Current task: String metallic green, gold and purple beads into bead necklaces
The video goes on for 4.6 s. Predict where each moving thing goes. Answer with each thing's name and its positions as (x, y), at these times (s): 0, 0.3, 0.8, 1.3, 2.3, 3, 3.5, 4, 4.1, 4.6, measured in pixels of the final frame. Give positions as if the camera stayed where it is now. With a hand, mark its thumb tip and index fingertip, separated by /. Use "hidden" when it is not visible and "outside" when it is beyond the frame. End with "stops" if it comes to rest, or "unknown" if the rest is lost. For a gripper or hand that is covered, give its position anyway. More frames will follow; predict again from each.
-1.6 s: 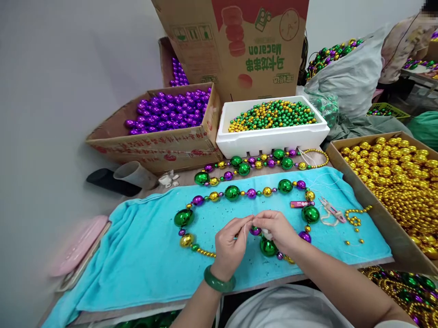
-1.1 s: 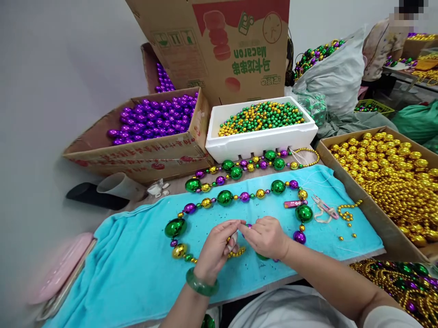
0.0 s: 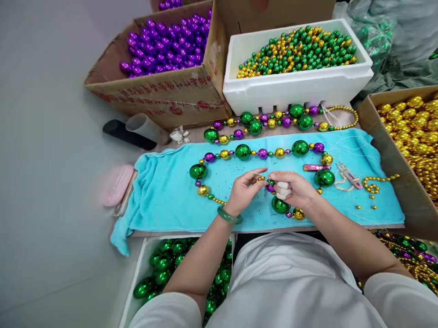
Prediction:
green, gold and purple bead necklace: (270, 187) (267, 185) (265, 196) (271, 190) (267, 194) (277, 191) (281, 193) (280, 195) (280, 198) (287, 199)
left hand: (267, 181)/(265, 167) (264, 183)/(263, 172) (269, 177)/(268, 180) (269, 186)/(266, 191) (263, 187)/(263, 190) (257, 184)/(263, 184) (265, 181)/(265, 185) (270, 173)/(269, 176) (274, 175)/(272, 178) (273, 178)/(270, 183)
right hand: (271, 177)/(275, 179) (269, 176)/(272, 179) (269, 182)/(271, 186) (270, 184)/(270, 186) (268, 176)/(262, 177) (273, 178)/(275, 180) (293, 180)/(293, 182) (281, 166)/(287, 168) (276, 170)/(283, 171) (277, 172)/(282, 171)

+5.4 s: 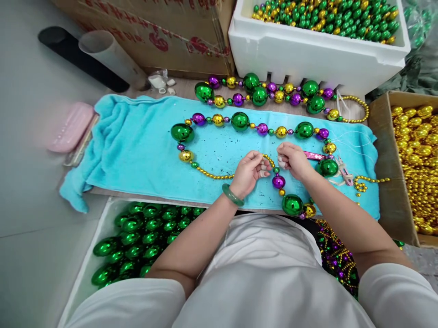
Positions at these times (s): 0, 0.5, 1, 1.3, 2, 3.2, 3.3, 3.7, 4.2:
green, gold and purple bead necklace: (279, 182) (279, 188) (281, 185) (284, 184) (289, 176) (278, 180) stops
left hand: (265, 155)/(262, 161) (274, 173)/(273, 179) (273, 171)/(275, 176) (274, 170)/(276, 175) (275, 168)/(273, 171) (266, 168)/(266, 172) (266, 168)/(266, 173) (268, 169)/(268, 171) (260, 171)/(261, 174)
right hand: (276, 151)/(284, 153) (274, 153)/(282, 155) (279, 154)/(285, 155) (281, 152)/(286, 153) (256, 195)/(253, 192) (279, 163)/(281, 164) (280, 156)/(282, 158) (280, 154)/(285, 152) (281, 154)/(285, 154)

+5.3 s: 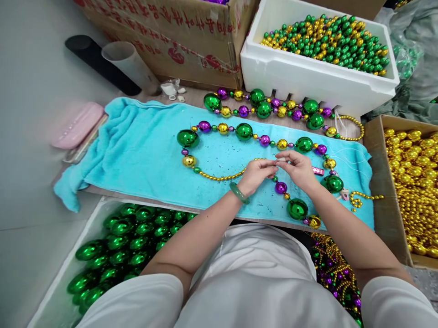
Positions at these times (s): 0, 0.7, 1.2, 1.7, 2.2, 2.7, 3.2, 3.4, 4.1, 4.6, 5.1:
left hand: (280, 169)/(280, 165) (278, 167)/(277, 168) (275, 168)/(278, 169) (276, 168)/(281, 171) (270, 172)/(272, 176) (267, 171)/(267, 173) (273, 158)/(269, 162) (277, 164)/(272, 168) (276, 173)/(276, 176) (273, 182)/(276, 187) (271, 167)/(273, 171)
right hand: (276, 162)/(275, 158) (280, 169)/(280, 171) (282, 166)/(279, 167) (277, 172)/(274, 170) (291, 170)/(291, 170) (297, 163)/(299, 163) (283, 157)/(286, 159) (279, 158)/(285, 159) (286, 161)/(287, 164) (295, 156)/(297, 159) (286, 160)/(289, 165)

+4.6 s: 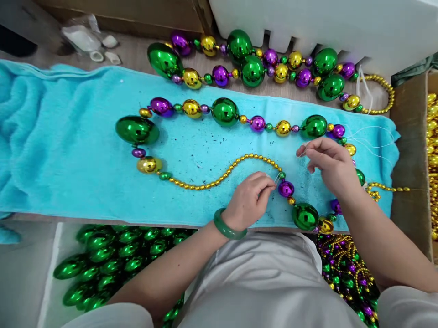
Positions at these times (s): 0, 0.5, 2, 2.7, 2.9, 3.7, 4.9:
green, gold and purple bead necklace: (286, 189) (284, 194) (284, 186) (294, 180) (295, 179) (295, 185) (283, 184)
left hand: (273, 187)/(277, 192) (270, 171)/(272, 175) (273, 171)/(276, 171) (269, 166)/(268, 169) (253, 152)/(253, 157) (262, 143)/(263, 146) (282, 155)/(277, 157)
right hand: (305, 151)/(306, 154) (291, 157)/(295, 163) (280, 181)/(286, 175) (293, 175)/(287, 172) (291, 174)/(286, 173) (294, 147)/(293, 151) (283, 172)/(280, 176)

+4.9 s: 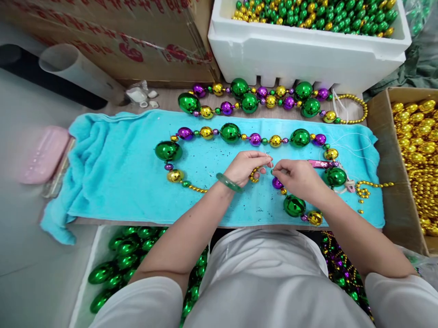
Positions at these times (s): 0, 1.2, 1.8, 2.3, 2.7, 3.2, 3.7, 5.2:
green, gold and purple bead necklace: (277, 183) (279, 181) (277, 182) (281, 182) (271, 179) (272, 179) (277, 178) (283, 190)
left hand: (274, 160)/(271, 162) (271, 165)/(268, 170) (271, 171)/(270, 173) (266, 163)/(267, 166) (264, 157)/(263, 162) (263, 170)/(275, 163) (258, 155)/(262, 160) (268, 165)/(268, 173)
right hand: (276, 174)/(275, 178) (280, 160)/(279, 163) (275, 162)/(270, 162) (266, 166)/(266, 166) (267, 166)/(262, 165) (266, 167)/(274, 166) (276, 162)/(280, 164) (279, 154)/(289, 154)

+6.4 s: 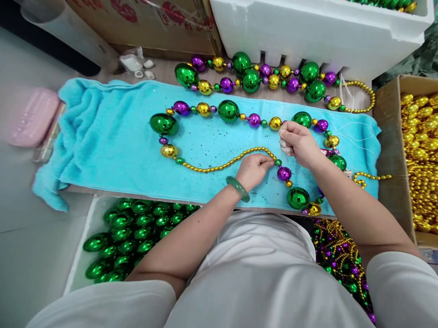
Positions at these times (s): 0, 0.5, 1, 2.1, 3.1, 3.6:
green, gold and purple bead necklace: (284, 173) (283, 172) (275, 154) (282, 169) (274, 169) (274, 168)
left hand: (273, 162)/(274, 166) (271, 161)/(274, 167) (277, 158)/(271, 164) (267, 155)/(268, 163) (261, 158)/(262, 160) (257, 150)/(262, 148)
right hand: (275, 131)/(286, 135) (280, 133)/(289, 136) (257, 172)/(255, 175) (277, 164)/(270, 158) (278, 147)/(281, 148) (275, 148)/(275, 149)

